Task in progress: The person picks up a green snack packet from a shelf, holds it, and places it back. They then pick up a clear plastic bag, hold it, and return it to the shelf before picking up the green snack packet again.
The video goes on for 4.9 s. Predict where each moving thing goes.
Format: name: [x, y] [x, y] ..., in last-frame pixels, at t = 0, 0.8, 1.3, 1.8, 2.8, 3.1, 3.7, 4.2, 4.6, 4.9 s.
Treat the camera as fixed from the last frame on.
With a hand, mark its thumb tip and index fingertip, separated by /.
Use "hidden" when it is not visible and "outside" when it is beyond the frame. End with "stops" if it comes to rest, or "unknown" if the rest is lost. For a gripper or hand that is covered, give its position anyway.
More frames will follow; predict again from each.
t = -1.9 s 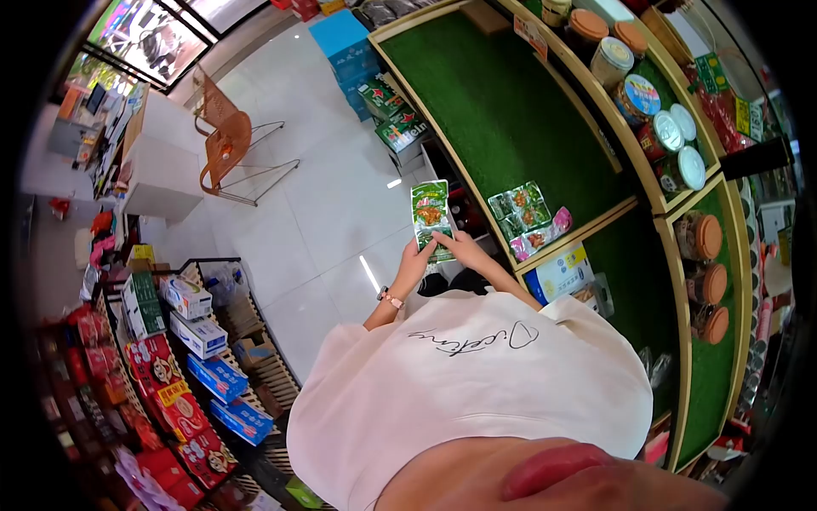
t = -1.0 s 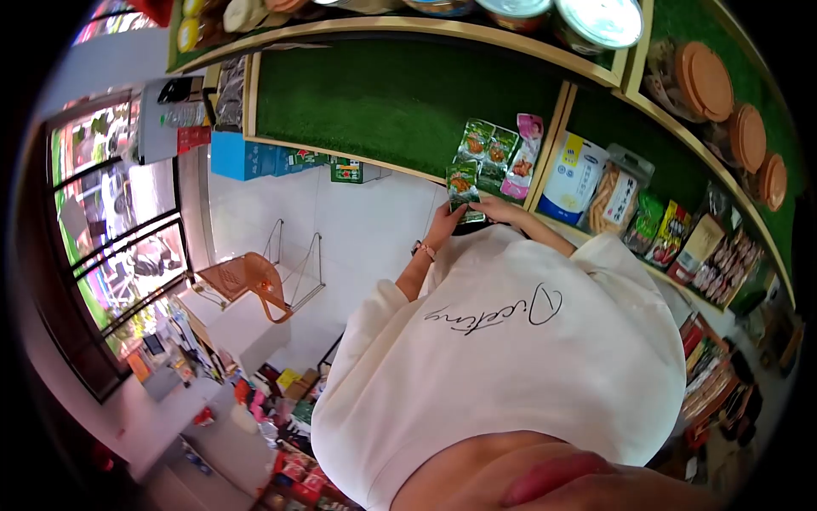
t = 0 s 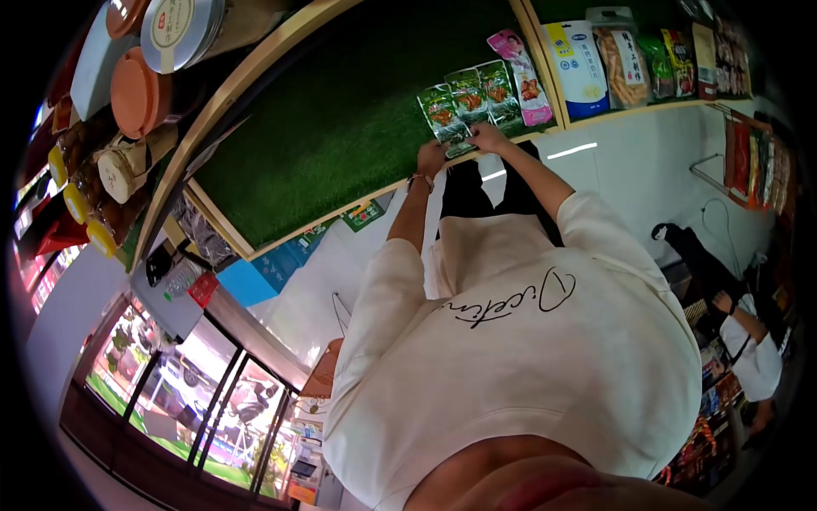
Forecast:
left hand: [448, 143]/[444, 153] [431, 187]/[416, 171] [546, 164]/[541, 158] [641, 178]/[637, 176] unknown
right hand: [466, 141]/[476, 140] [577, 231]/[576, 231] [612, 256]/[607, 254] [630, 261]/[626, 261] [710, 209]/[708, 207] [713, 213]/[709, 212] [749, 193]/[746, 192] [751, 136]/[748, 135] [760, 92]/[756, 92] unknown

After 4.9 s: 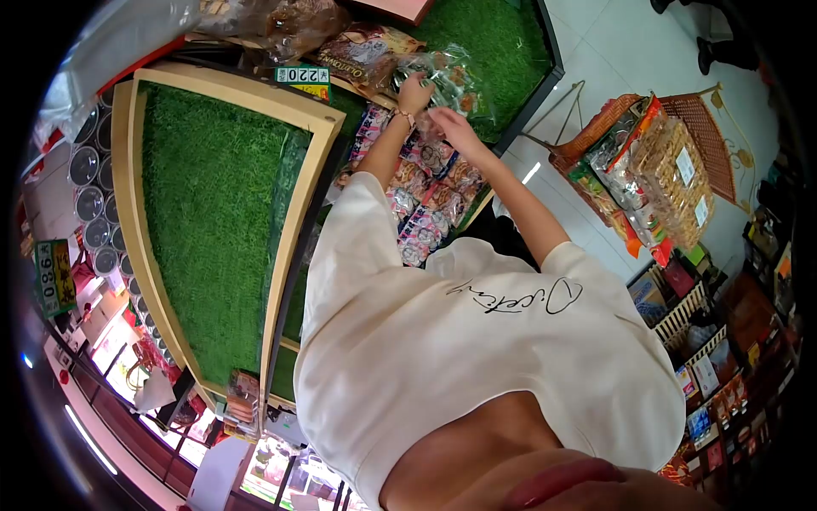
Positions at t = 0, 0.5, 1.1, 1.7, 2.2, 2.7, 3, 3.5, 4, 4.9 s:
green snack packet: [438, 84] [425, 103] [460, 204] [476, 369] [461, 450] [459, 454] [442, 450] [375, 460] [366, 451] [330, 445]
left hand: [433, 83]/[424, 72] [407, 101]/[410, 92] [462, 237]/[446, 213] [491, 356]/[490, 341] [469, 438]/[471, 427] [465, 446]/[468, 438] [446, 445]/[450, 438] [379, 450]/[382, 443] [370, 447]/[372, 441] [336, 443]/[338, 438]
right hand: [435, 113]/[428, 121] [439, 115]/[423, 132] [470, 192]/[458, 202] [490, 351]/[489, 346] [470, 439]/[475, 430] [467, 447]/[472, 439] [448, 443]/[452, 437] [379, 454]/[385, 448] [371, 448]/[374, 440] [339, 445]/[342, 440]

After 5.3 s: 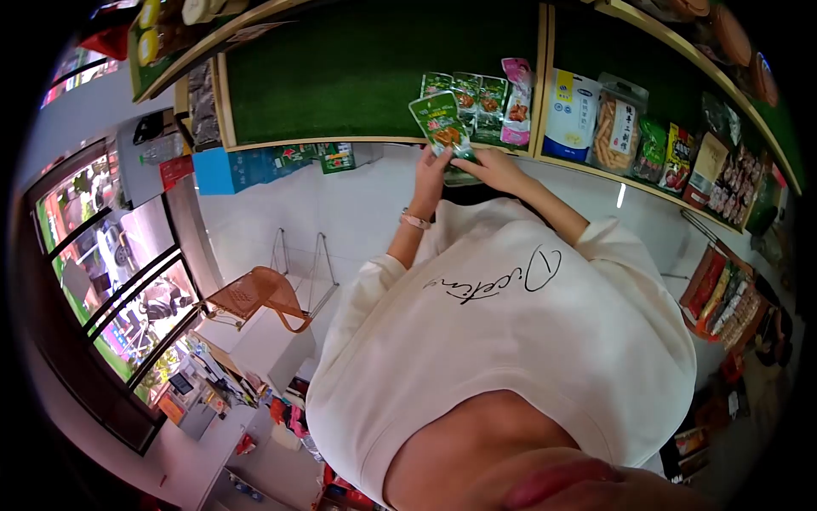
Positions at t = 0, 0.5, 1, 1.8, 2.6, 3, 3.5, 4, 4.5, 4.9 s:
green snack packet: [446, 134] [413, 106] [408, 96] [413, 100] stops
left hand: [449, 150]/[450, 139] [411, 115]/[410, 118] [406, 103]/[400, 108] [406, 148]/[401, 130] [568, 218]/[564, 213] [602, 208]/[599, 203] [701, 246]/[698, 244] [693, 232]/[692, 226] [740, 267]/[738, 264] [756, 200]/[753, 198]
right hand: [459, 165]/[466, 159] [437, 132]/[441, 125] [422, 145]/[424, 132] [509, 260]/[508, 259] [562, 315]/[559, 312] [576, 306]/[572, 304] [667, 315]/[662, 311] [652, 307]/[647, 306] [733, 298]/[731, 294] [731, 261]/[727, 260]

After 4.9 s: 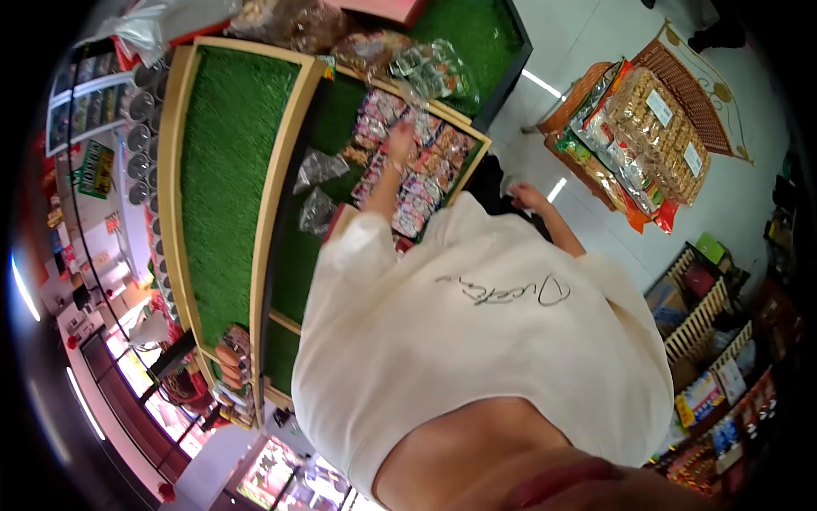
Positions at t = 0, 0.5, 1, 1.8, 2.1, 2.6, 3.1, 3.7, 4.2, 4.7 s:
green snack packet: hidden [413, 69] [404, 77] [493, 138] [500, 193] [462, 342] [448, 417] [419, 427] [367, 439] [339, 422]
left hand: [410, 127]/[412, 127] [406, 61]/[397, 60] [397, 76]/[390, 76] [516, 168]/[493, 161] [503, 225]/[510, 221] [475, 347]/[486, 339] [457, 418]/[455, 408] [424, 427]/[424, 419] [373, 441]/[372, 435] [343, 425]/[344, 421]
right hand: [511, 186]/[510, 192] [418, 84]/[416, 90] [417, 80]/[416, 93] [503, 144]/[501, 155] [512, 199]/[515, 204] [468, 343]/[481, 339] [450, 420]/[463, 412] [418, 427]/[428, 424] [369, 439]/[378, 434] [341, 424]/[350, 421]

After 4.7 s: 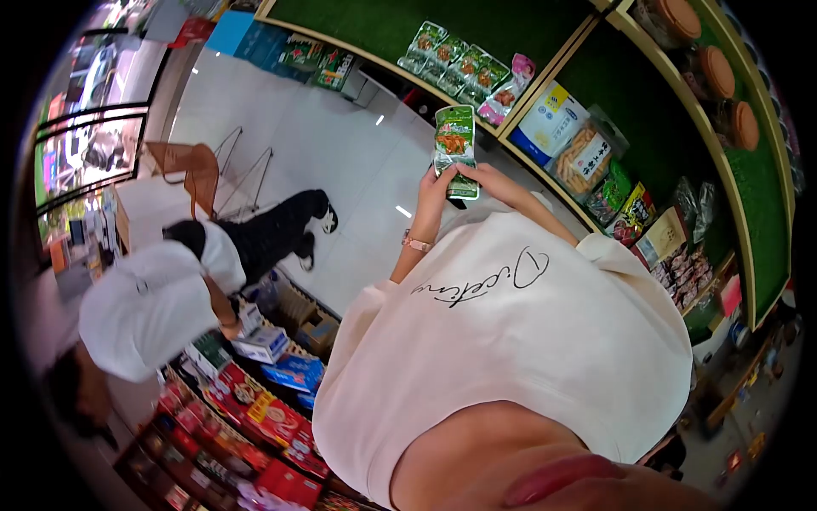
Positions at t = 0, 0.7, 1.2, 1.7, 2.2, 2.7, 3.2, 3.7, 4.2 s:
green snack packet: [456, 152] [476, 72] [516, 34] [512, 47] [511, 46] [511, 46] [511, 46] [511, 46] hidden
left hand: [453, 166]/[457, 164] [461, 76]/[463, 81] [502, 44]/[501, 44] [502, 57]/[495, 54] [427, 107]/[426, 100] [453, 136]/[448, 140] [545, 249]/[542, 248] [552, 247]/[547, 242] [619, 292]/[615, 291]
right hand: [461, 163]/[454, 178] [472, 82]/[465, 97] [508, 56]/[513, 59] [505, 109]/[498, 112] [486, 217]/[484, 222] [491, 259]/[488, 258] [490, 332]/[488, 328] [489, 337]/[488, 336] [550, 364]/[544, 360]

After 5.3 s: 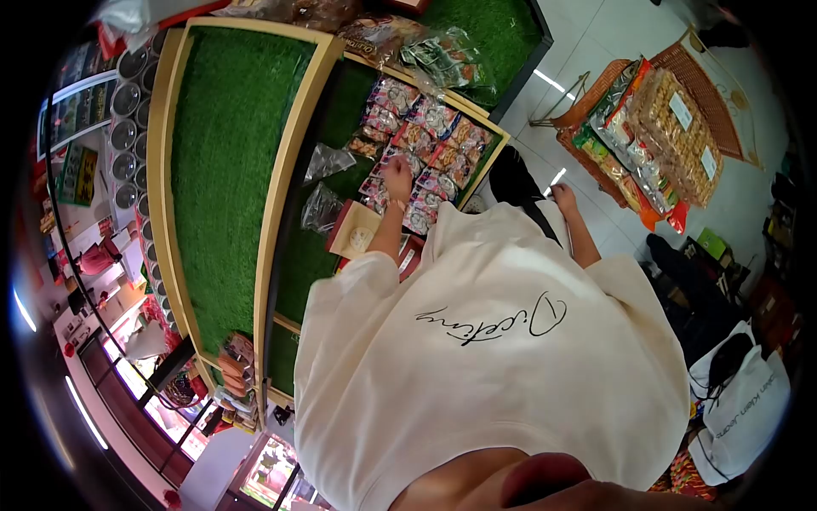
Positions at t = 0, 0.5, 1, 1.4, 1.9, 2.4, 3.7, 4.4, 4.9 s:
green snack packet: hidden hidden [436, 54] [427, 59] [430, 119] [397, 287] [366, 423] [352, 419] [353, 431]
left hand: [405, 160]/[407, 159] [422, 53]/[414, 49] [424, 50]/[415, 51] [415, 75]/[416, 72] [435, 155]/[431, 148] [416, 295]/[420, 286] [373, 423]/[374, 417] [356, 421]/[356, 416] [356, 433]/[356, 428]
right hand: [552, 186]/[552, 188] [430, 47]/[422, 49] [440, 56]/[444, 54] [434, 63]/[436, 64] [440, 123]/[436, 118] [413, 294]/[401, 278] [369, 422]/[376, 418] [352, 421]/[359, 417] [357, 433]/[362, 430]

